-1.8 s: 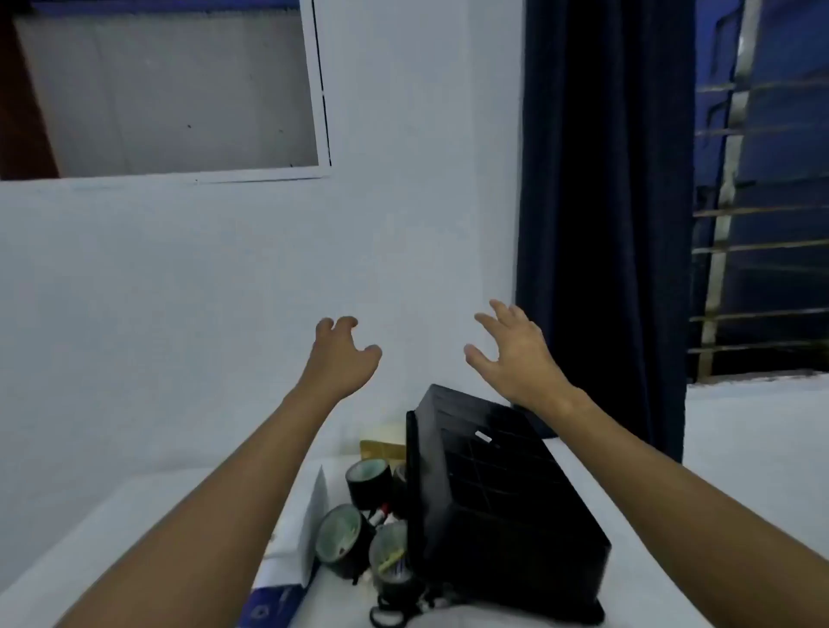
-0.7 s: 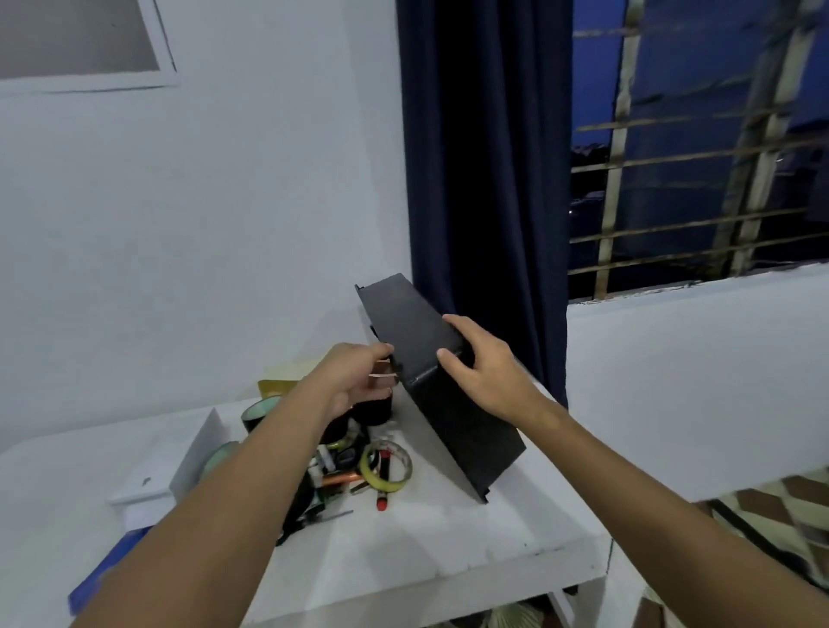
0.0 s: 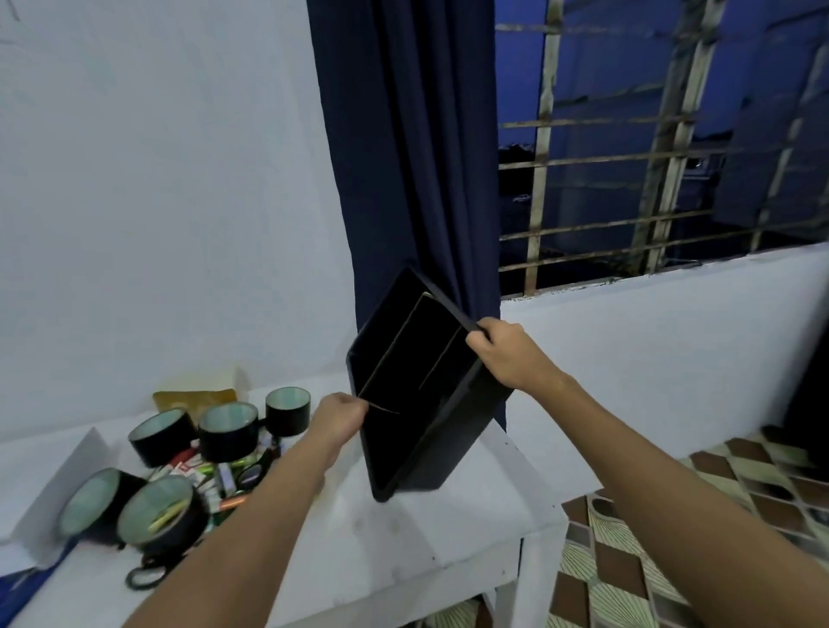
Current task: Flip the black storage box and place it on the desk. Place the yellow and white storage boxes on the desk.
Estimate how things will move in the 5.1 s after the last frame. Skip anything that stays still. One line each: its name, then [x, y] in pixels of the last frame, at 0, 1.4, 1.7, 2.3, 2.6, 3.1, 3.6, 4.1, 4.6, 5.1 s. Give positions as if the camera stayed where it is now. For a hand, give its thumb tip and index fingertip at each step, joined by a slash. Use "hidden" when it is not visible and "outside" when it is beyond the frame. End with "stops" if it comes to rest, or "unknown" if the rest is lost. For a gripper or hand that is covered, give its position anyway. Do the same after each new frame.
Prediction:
black storage box: [425, 386] [397, 392] [389, 391] [377, 378] stops
black divider panel: [408, 356] [387, 370] [383, 367] [379, 364] [377, 362] [361, 355] stops
yellow storage box: [198, 391] [198, 391] [198, 391] [198, 391] [198, 391] [198, 391] [198, 391] [222, 389] [243, 366] [259, 370]
left hand: [364, 406]/[367, 410] [334, 390]/[327, 378] [340, 373]/[340, 374] [329, 384]/[332, 388] [329, 384]/[332, 388] [319, 352]/[317, 362] [169, 362]/[177, 345] [187, 382]/[195, 368] [206, 368]/[212, 377] [234, 369]/[233, 380]
right hand: [473, 335]/[484, 351] [456, 379]/[445, 357] [440, 375]/[435, 344] [450, 373]/[436, 342] [448, 375]/[435, 343] [430, 365]/[423, 338] [240, 353]/[242, 345] [234, 367]/[240, 367] [250, 345]/[269, 350] [276, 364]/[281, 357]

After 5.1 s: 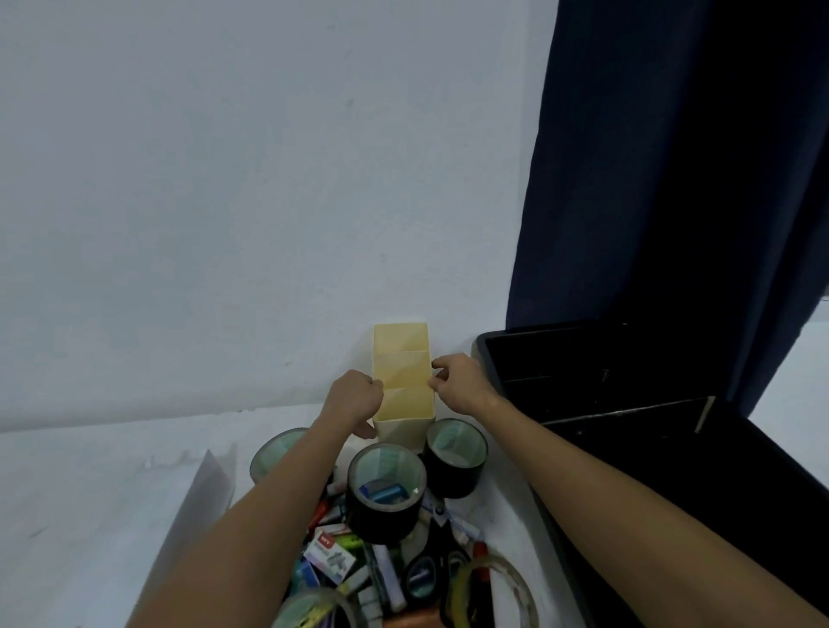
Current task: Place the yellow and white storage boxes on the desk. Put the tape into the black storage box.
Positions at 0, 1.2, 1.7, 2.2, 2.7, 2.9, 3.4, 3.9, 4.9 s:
white storage box: [192, 518] [144, 569] [119, 487] [273, 328] [302, 363] [302, 362] [302, 358] stops
black tape roll: [278, 456] [278, 456] [278, 456] [278, 456] [278, 456] [278, 456] [278, 456] [285, 475] [538, 313]
black tape roll: [236, 590] [236, 590] [236, 590] [236, 590] [236, 590] [236, 590] [236, 590] [242, 594] [475, 303]
left hand: [377, 384]/[377, 402] [148, 553]/[83, 541] [139, 420]/[92, 448] [233, 314]/[247, 307] [259, 357]/[282, 322] [264, 353]/[280, 314] [265, 351]/[250, 313] [262, 570]/outside [464, 311]/[461, 314]
right hand: [428, 379]/[431, 366] [180, 486]/[184, 452] [186, 525]/[146, 402] [280, 366]/[296, 305] [311, 375]/[313, 332] [313, 374]/[318, 336] [320, 376]/[336, 372] [292, 494]/[290, 470] [565, 340]/[548, 309]

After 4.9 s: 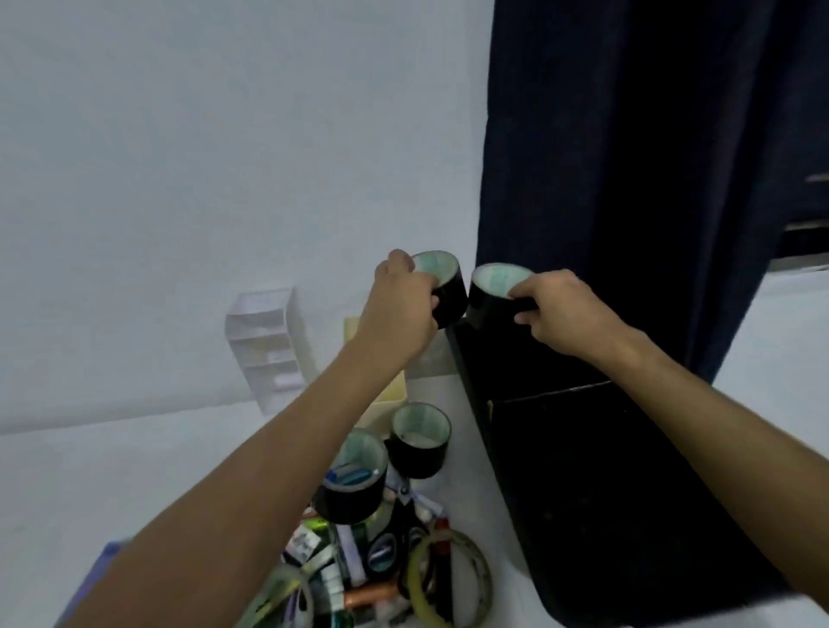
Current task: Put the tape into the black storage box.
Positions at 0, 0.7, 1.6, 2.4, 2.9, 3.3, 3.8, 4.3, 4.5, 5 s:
black divider panel: [560, 414] [560, 414] [560, 414] [560, 414] [579, 411] [581, 411] [582, 411] [584, 409] [582, 409] [601, 405]
black tape roll: [500, 295] [545, 344] [545, 353] [549, 350] stops
black tape roll: [438, 287] [503, 343] [504, 354] [517, 355] [503, 355] stops
left hand: [425, 295]/[423, 299] [489, 350]/[488, 351] [490, 362]/[497, 367] [535, 360]/[530, 347] [540, 413]/[523, 407] [538, 411]/[522, 411] [538, 412]/[526, 408] [537, 411]/[524, 407] [540, 418]/[524, 410] [399, 478]/[376, 461]
right hand: [524, 320]/[509, 291] [575, 360]/[557, 351] [557, 371]/[560, 361] [540, 357]/[547, 340] [625, 428]/[629, 398] [627, 419]/[632, 398] [626, 419]/[625, 396] [627, 418]/[627, 397] [621, 426]/[628, 400] [431, 460]/[441, 431]

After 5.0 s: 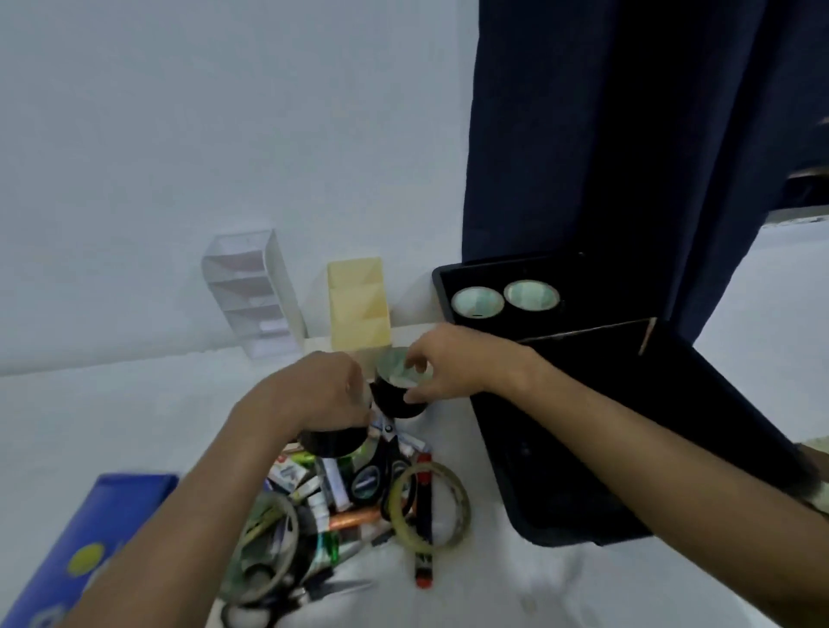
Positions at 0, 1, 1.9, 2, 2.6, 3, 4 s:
black tape roll: [337, 421] [527, 292] [534, 329] [533, 329] [523, 328] stops
black tape roll: [403, 382] [587, 280] [584, 315] stops
black tape roll: [266, 546] [266, 546] [266, 546] [266, 546] [266, 546] [266, 546] [361, 328]
thin clear yellowish tape roll: [429, 506] [429, 506] [429, 506] [429, 506] [429, 506] [429, 506] [449, 322]
left hand: [373, 416]/[351, 402] [513, 303]/[521, 296] [507, 332]/[524, 333] [505, 337]/[521, 326] [503, 313]/[499, 296] [336, 380]/[341, 361] [327, 310]/[322, 336]
right hand: [404, 399]/[416, 372] [619, 293]/[606, 298] [598, 316]/[607, 326] [598, 313]/[603, 320] [568, 298]/[561, 306] [407, 397]/[393, 386] [462, 296]/[467, 314]

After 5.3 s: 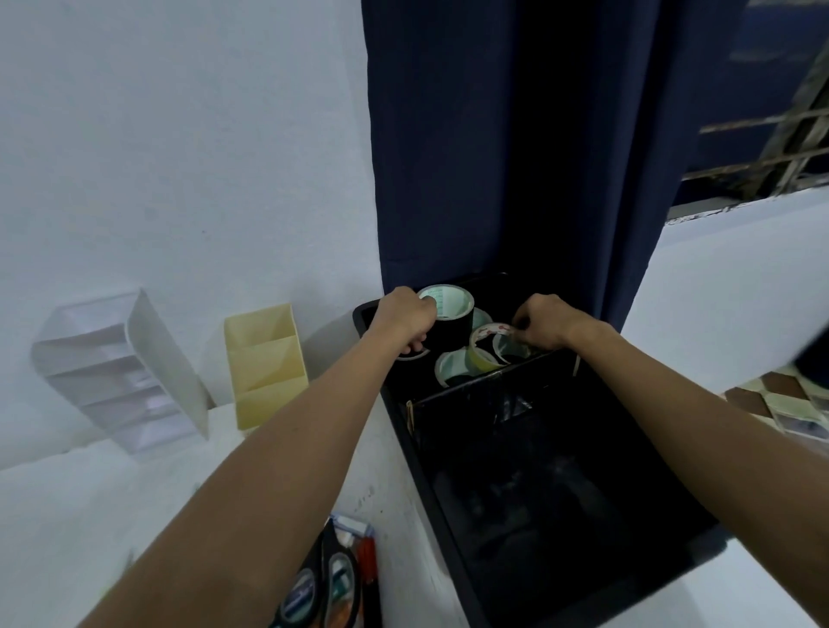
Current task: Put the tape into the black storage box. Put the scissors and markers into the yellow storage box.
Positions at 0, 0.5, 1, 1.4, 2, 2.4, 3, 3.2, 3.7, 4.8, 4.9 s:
small black scissors: outside outside outside outside outside outside outside outside [140, 306] [236, 328] [236, 328]
large black scissors: [320, 580] [320, 580] [320, 580] [320, 580] [311, 576] [310, 566] [294, 560] [300, 551] [256, 275] [233, 312] [233, 312]
left hand: [426, 303]/[424, 320] [405, 307]/[402, 318] [220, 463]/[222, 445] [143, 599]/[148, 577] outside outside outside outside [115, 301]/[129, 304] [188, 367]/[201, 363] [178, 411]/[189, 400]
right hand: [509, 333]/[514, 325] [491, 328]/[498, 323] [279, 480]/[278, 460] [284, 561]/[278, 531] outside/[292, 576] outside/[283, 593] outside/[258, 607] [288, 596]/[260, 585] [225, 256]/[231, 249] [233, 322]/[232, 315] [214, 376]/[212, 375]

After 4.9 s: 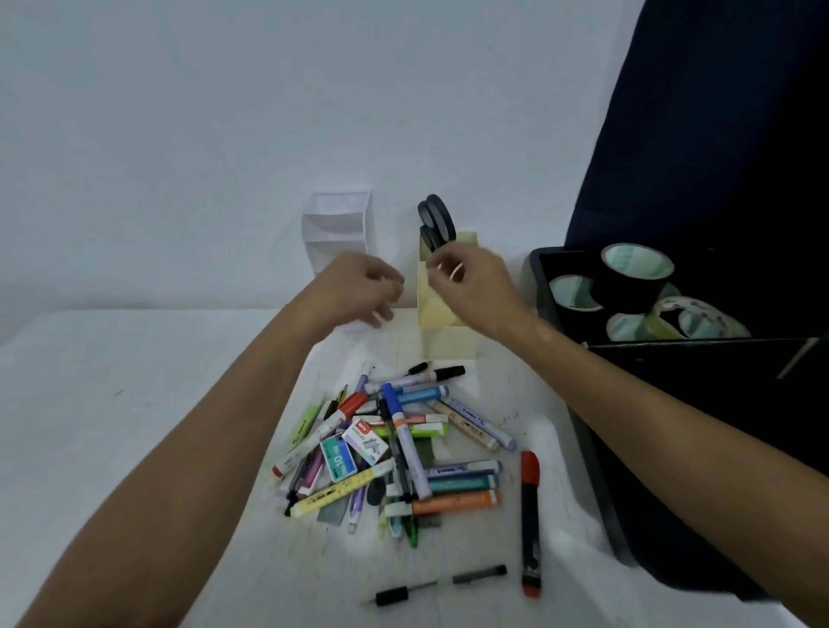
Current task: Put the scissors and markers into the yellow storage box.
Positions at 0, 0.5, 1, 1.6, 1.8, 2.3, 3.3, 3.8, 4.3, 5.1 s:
white marker with red cap: [321, 434] [321, 434] [321, 422] [414, 254] [422, 266] [421, 279] [425, 286] [425, 286] [425, 286] hidden
white marker with blue cap: [407, 439] [407, 439] [391, 407] [452, 245] [443, 266] [436, 280] [439, 289] [439, 289] [439, 289] hidden
white marker with black cap: [421, 378] [421, 378] [421, 378] [421, 378] [421, 378] [421, 378] [421, 378] [414, 374] [443, 246] [447, 276]
black marker with red cap: [531, 523] [531, 523] [531, 523] [531, 523] [531, 523] [531, 523] [532, 552] [505, 477] [488, 243] [468, 279]
left hand: [398, 288]/[403, 284] [297, 454]/[297, 425] [295, 434]/[296, 420] [407, 234]/[399, 243] [418, 248]/[415, 251] [418, 276]/[419, 261] [391, 391]/[387, 376] [380, 366]/[380, 365] [430, 209]/[431, 222] [446, 274]/[437, 289]
right hand: [430, 268]/[426, 267] [429, 498]/[387, 466] [394, 442]/[376, 424] [453, 229]/[449, 242] [447, 248]/[441, 259] [436, 279]/[433, 275] [536, 555]/[503, 523] [506, 480]/[488, 467] [487, 242]/[486, 236] [466, 283]/[467, 288]

